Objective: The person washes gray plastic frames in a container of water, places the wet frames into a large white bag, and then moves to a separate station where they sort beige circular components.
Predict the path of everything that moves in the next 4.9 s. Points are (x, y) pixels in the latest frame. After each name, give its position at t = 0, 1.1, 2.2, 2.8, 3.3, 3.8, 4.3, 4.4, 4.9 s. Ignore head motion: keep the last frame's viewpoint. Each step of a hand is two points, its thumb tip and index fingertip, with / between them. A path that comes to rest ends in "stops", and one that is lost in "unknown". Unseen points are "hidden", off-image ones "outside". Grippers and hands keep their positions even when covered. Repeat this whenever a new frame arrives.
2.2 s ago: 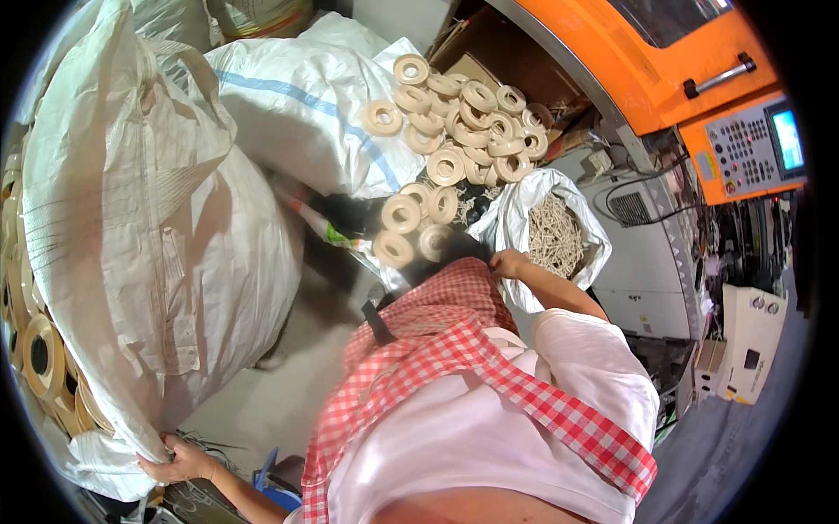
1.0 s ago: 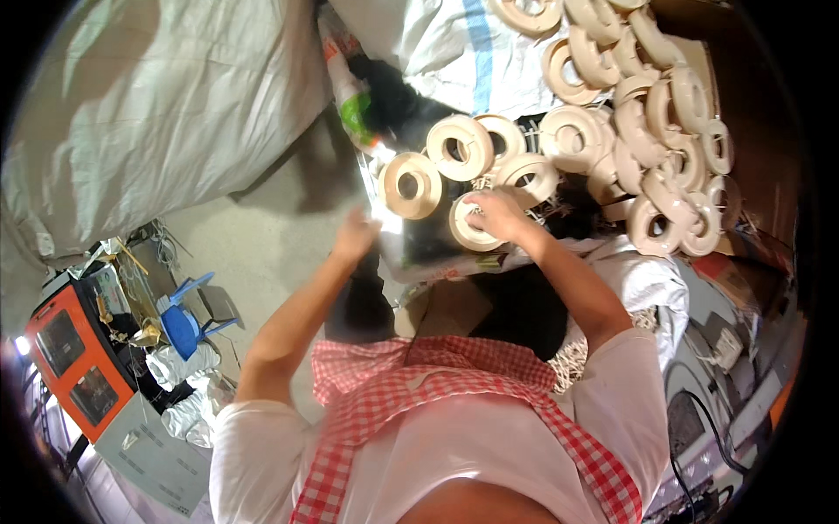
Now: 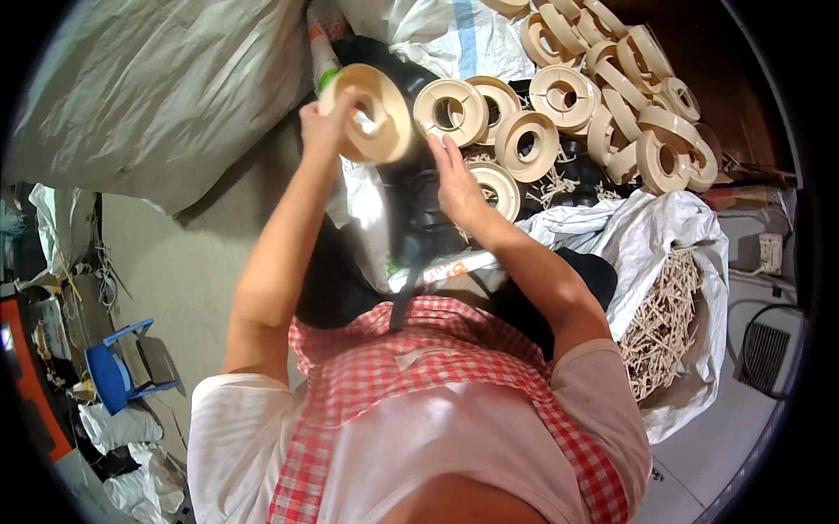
beige plastic ring: (366, 114) (394, 134) (343, 196) stops
beige plastic ring: (450, 113) (450, 113) (435, 89) (427, 124) (425, 153) (419, 168) (413, 172) (418, 170) (399, 137)
black plastic cap: hidden (425, 138) (369, 194) stops
black plastic cap: hidden hidden hidden (425, 128) (425, 160) (423, 164) (417, 166) (424, 168) (396, 135)
left hand: (354, 96)/(337, 104) (424, 160)/(430, 132) (371, 112)/(369, 98) (417, 131)/(415, 107) (420, 142)/(430, 127) (422, 139)/(428, 137) (420, 138)/(431, 139) (420, 144)/(432, 143) (401, 136)/(402, 121)
right hand: (449, 181)/(436, 143) (425, 171)/(426, 134) (447, 98)/(435, 94) (443, 117)/(433, 102) (440, 172)/(422, 131) (442, 175)/(413, 140) (430, 185)/(404, 150) (429, 187)/(414, 153) (454, 175)/(463, 164)

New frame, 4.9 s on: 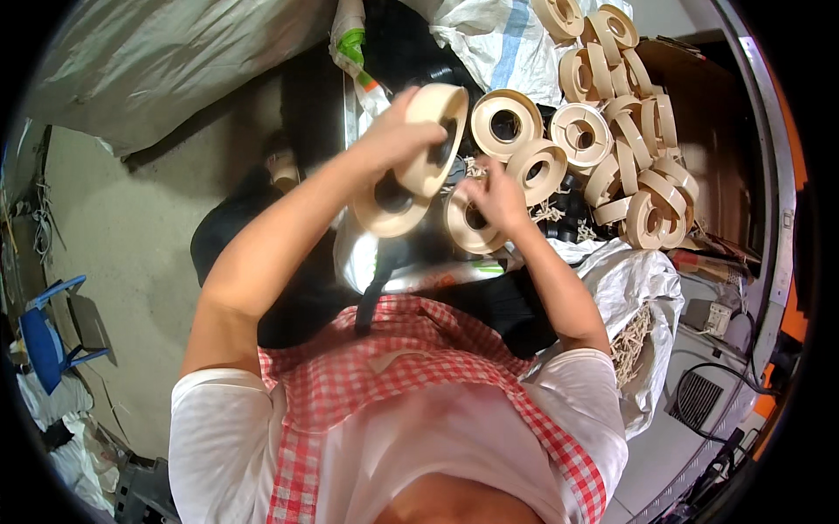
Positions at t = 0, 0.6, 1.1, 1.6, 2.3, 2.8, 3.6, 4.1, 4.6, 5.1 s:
beige plastic ring: (433, 138) (409, 202) (409, 202) (409, 202) (409, 202) hidden hidden hidden hidden hidden
beige plastic ring: (506, 124) (506, 124) (506, 124) (506, 124) (506, 124) (511, 130) (388, 47) (475, 75) (464, 68) (476, 123)
beige plastic ring: (476, 217) (473, 113) (356, 40) (438, 77) (458, 93) (413, 178) (414, 191) (414, 191) (414, 191) (408, 215)
black plastic cap: (443, 140) (411, 199) (411, 199) (411, 199) (411, 199) hidden hidden hidden hidden hidden
black plastic cap: hidden hidden (442, 81) (465, 88) (444, 134) (428, 171) (416, 186) (416, 186) (416, 186) hidden
left hand: (443, 141)/(438, 119) (457, 103)/(455, 95) (387, 47)/(352, 33) (451, 95)/(449, 74) (480, 127)/(475, 91) (417, 128)/(410, 115) (417, 46)/(397, 36) (493, 82)/(484, 53) (482, 103)/(471, 55) (443, 184)/(492, 125)
right hand: (467, 188)/(474, 175) (472, 153)/(469, 123) (428, 113)/(444, 82) (448, 123)/(470, 71) (470, 133)/(475, 108) (496, 157)/(505, 132) (464, 105)/(476, 108) (485, 120)/(498, 107) (500, 84)/(482, 97) (452, 175)/(440, 169)

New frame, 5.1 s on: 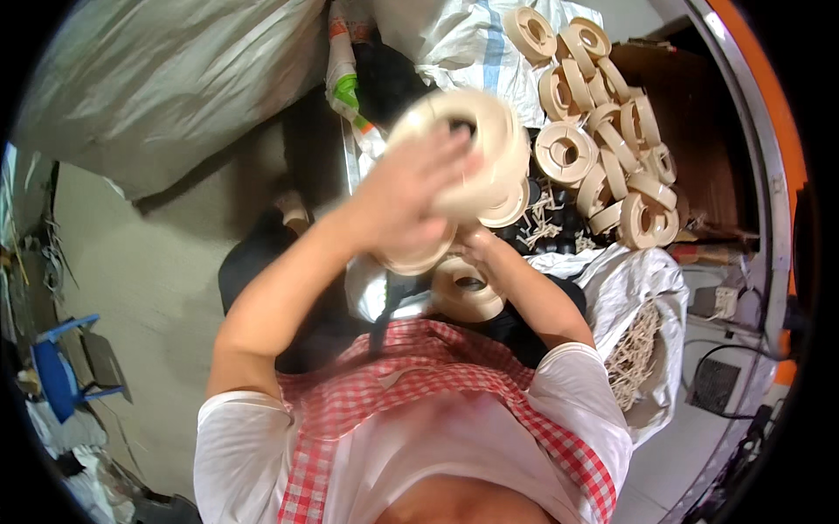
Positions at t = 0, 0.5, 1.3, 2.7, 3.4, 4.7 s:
beige plastic ring: hidden (413, 228) (644, 207) hidden hidden hidden
beige plastic ring: hidden (393, 207) (623, 164) hidden hidden hidden
beige plastic ring: (459, 151) (365, 182) (604, 109) hidden hidden hidden
beige plastic ring: (410, 242) (419, 222) (729, 291) hidden hidden hidden
beige plastic ring: (467, 288) (467, 288) (467, 288) (468, 288) (403, 103) (448, 170)
black plastic cap: (459, 128) (484, 109) (563, 55) hidden hidden hidden
left hand: (437, 209)/(473, 151) (369, 246)/(366, 163) (534, 274)/(618, 145) (417, 194)/(416, 167) (414, 94)/(407, 82) (468, 188)/(457, 158)
right hand: (448, 202)/(437, 198) (453, 192)/(411, 198) (601, 307)/(624, 197) (449, 312)/(445, 285) (420, 223)/(411, 206) (457, 195)/(465, 180)

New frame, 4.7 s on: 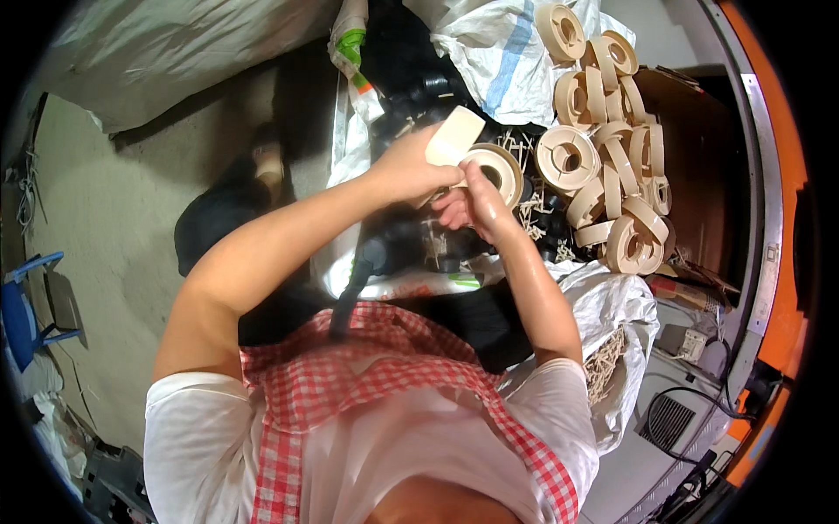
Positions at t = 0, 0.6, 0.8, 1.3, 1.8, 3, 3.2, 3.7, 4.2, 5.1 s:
beige plastic ring: (492, 176) (464, 133) (435, 95) (460, 154) (458, 162) (416, 129) stops
beige plastic ring: (447, 151) (394, 128) stops
beige plastic ring: (566, 157) (566, 157) (566, 157) (566, 157) (566, 157) (557, 158) (517, 133) (473, 140) (480, 174) (458, 192)
black plastic cap: hidden hidden hidden (491, 169) (480, 180) (423, 128) stops
black plastic cap: hidden hidden hidden hidden hidden hidden hidden (498, 205) (497, 176) (482, 198)
left hand: (465, 175)/(458, 140) (455, 123)/(439, 104) (457, 91)/(441, 78) (473, 178)/(474, 148) (476, 187)/(477, 160) (414, 111)/(411, 69) (476, 121)/(469, 129) (490, 145)/(484, 125) (499, 182)/(501, 165) (486, 171)/(477, 170)
right hand: (450, 179)/(459, 164) (461, 169)/(482, 133) (419, 212)/(432, 198) (472, 192)/(482, 177) (472, 171)/(475, 171) (563, 167)/(592, 173) (517, 155)/(548, 145) (489, 223)/(498, 217) (481, 196)/(501, 173) (465, 212)/(468, 177)

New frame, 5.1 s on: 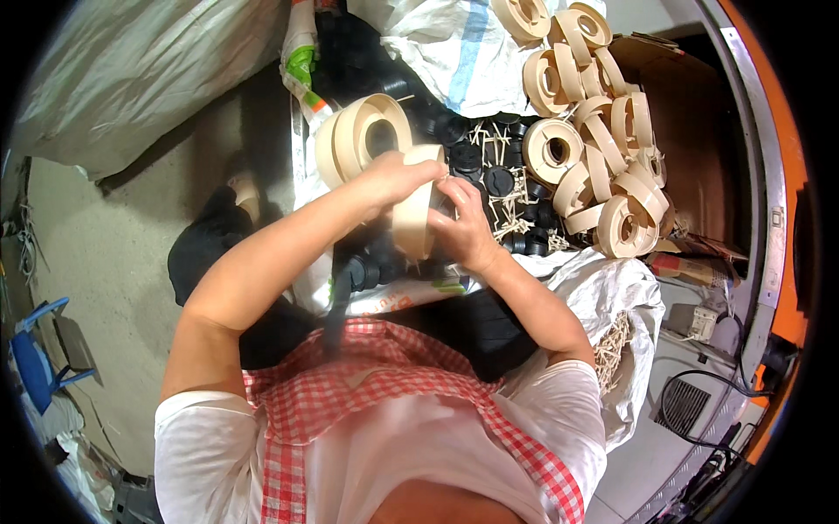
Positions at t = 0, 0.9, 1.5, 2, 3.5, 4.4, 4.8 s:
beige plastic ring: (418, 200) (436, 154) (447, 162) (432, 134) (427, 127) stops
beige plastic ring: (553, 149) (553, 149) (553, 149) (553, 149) (470, 152) (448, 194) (447, 205)
black plastic cap: (443, 203) (453, 151) (462, 168) (442, 141) (430, 134) stops
black plastic cap: hidden hidden hidden hidden (488, 154) (467, 209) (467, 200)
left hand: (444, 175)/(439, 173) (445, 166)/(441, 140) (457, 185)/(453, 151) (434, 164)/(426, 132) (487, 171)/(482, 146) (479, 174)/(474, 175) (476, 172)/(473, 182)
right hand: (428, 220)/(428, 183) (456, 179)/(459, 168) (458, 176)/(461, 168) (442, 183)/(439, 205) (468, 171)/(484, 149) (457, 207)/(472, 165) (450, 229)/(453, 194)

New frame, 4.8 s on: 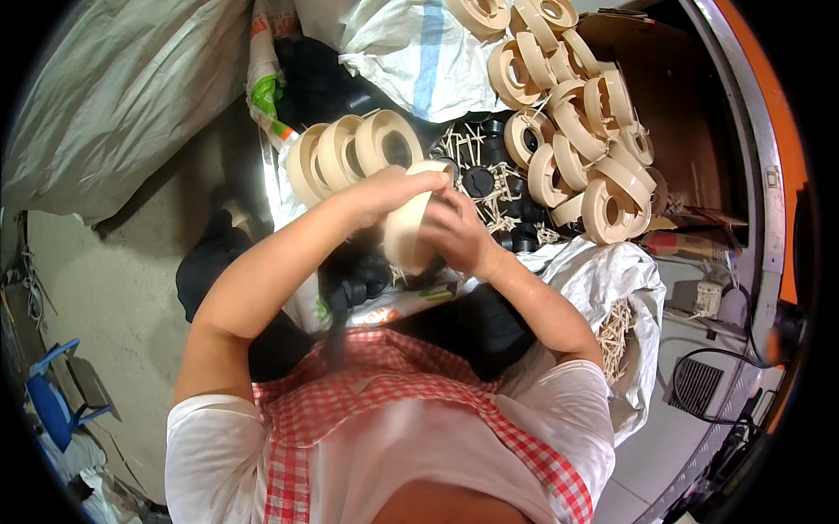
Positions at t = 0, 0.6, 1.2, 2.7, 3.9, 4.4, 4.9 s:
beige plastic ring: (417, 216) (422, 187) (432, 189) (404, 131) stops
beige plastic ring: (528, 138) (528, 138) (528, 138) (438, 144) (443, 202) (444, 189) (445, 191)
black plastic cap: (437, 208) (436, 195) hidden hidden (413, 135) stops
left hand: (442, 179)/(444, 189) (443, 166)/(441, 167) (455, 193)/(452, 186) (443, 151)/(438, 135) (455, 202)/(465, 181) (456, 214)/(459, 174) (471, 212)/(473, 179)
right hand: (423, 239)/(419, 205) (439, 223)/(442, 199) (433, 231)/(425, 199) (472, 148)/(472, 139) (450, 237)/(442, 194) (455, 195)/(466, 173) (451, 218)/(451, 189)

